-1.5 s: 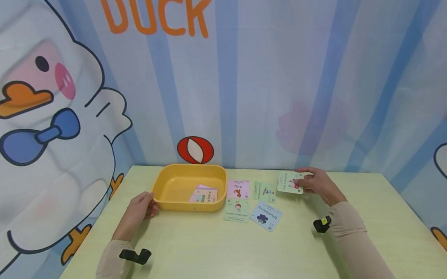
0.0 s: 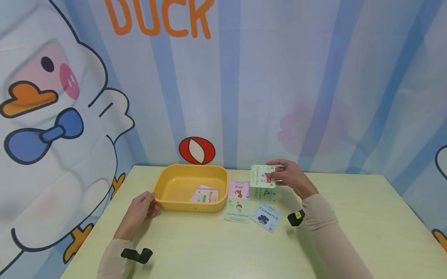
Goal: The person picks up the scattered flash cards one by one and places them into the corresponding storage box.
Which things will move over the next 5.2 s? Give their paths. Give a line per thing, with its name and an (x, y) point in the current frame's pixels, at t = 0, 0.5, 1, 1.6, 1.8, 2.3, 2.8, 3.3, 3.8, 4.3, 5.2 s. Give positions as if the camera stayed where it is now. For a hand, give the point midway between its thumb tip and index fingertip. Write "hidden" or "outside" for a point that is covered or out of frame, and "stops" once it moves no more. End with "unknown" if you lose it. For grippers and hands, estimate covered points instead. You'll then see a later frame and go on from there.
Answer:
green flash card with pink picture: (263, 176) (254, 176) (247, 177) (241, 178) (237, 178) (230, 179) (224, 180) (217, 182) (213, 182) (209, 184) (206, 185)
right hand: (263, 167) (255, 167) (248, 168) (241, 168) (238, 168) (232, 169) (226, 170) (221, 171) (217, 172) (214, 174) (213, 176)

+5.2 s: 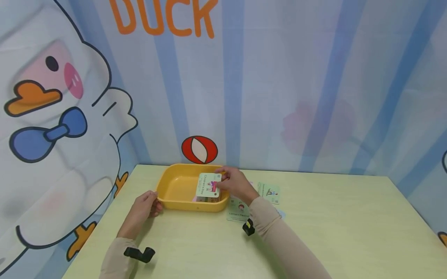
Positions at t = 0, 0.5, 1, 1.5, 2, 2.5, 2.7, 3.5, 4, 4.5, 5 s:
green flash card with pink picture: (209, 185) (209, 184) (209, 185) (208, 186) (208, 187) (208, 188) (208, 190) (211, 196) stops
right hand: (215, 176) (217, 176) (218, 177) (217, 178) (216, 177) (217, 177) (217, 177) (223, 175) (241, 175) (256, 184) (262, 195)

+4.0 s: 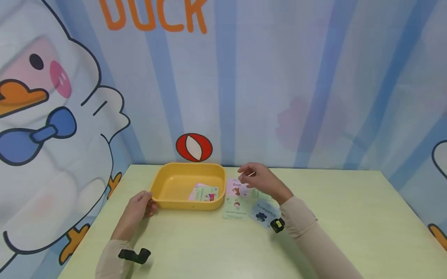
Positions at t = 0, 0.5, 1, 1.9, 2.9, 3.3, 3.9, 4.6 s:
right hand: (237, 172) (252, 180) (257, 192) (264, 206) (267, 208) (264, 205) (267, 201) (267, 200)

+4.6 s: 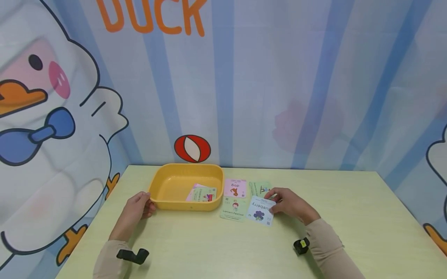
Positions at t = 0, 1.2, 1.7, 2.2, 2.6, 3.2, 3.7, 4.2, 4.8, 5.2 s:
blue blueberry flash card: (261, 211) (262, 209) (262, 209) (262, 209) (262, 208) (262, 200) (256, 192) (250, 187) (242, 183) (235, 181)
right hand: (264, 200) (263, 196) (263, 196) (263, 197) (263, 196) (264, 187) (261, 180) (255, 176) (248, 172) (242, 171)

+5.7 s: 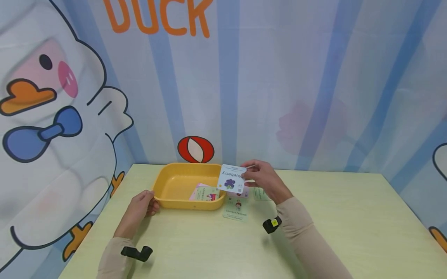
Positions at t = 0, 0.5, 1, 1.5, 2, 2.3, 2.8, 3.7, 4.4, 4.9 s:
blue blueberry flash card: (232, 179) (226, 178) (222, 180) (217, 180) (212, 180) (211, 181) (208, 181) (203, 183) stops
right hand: (240, 169) (234, 170) (230, 170) (225, 170) (220, 171) (218, 171) (216, 171) (211, 172) stops

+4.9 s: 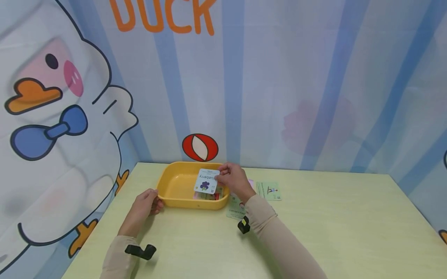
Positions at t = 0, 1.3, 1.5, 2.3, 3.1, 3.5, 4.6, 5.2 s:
blue blueberry flash card: (207, 181) (207, 181) (207, 181) (207, 192) stops
right hand: (216, 172) (216, 173) (216, 173) (216, 174) (224, 174) (235, 176) (267, 177) (271, 179)

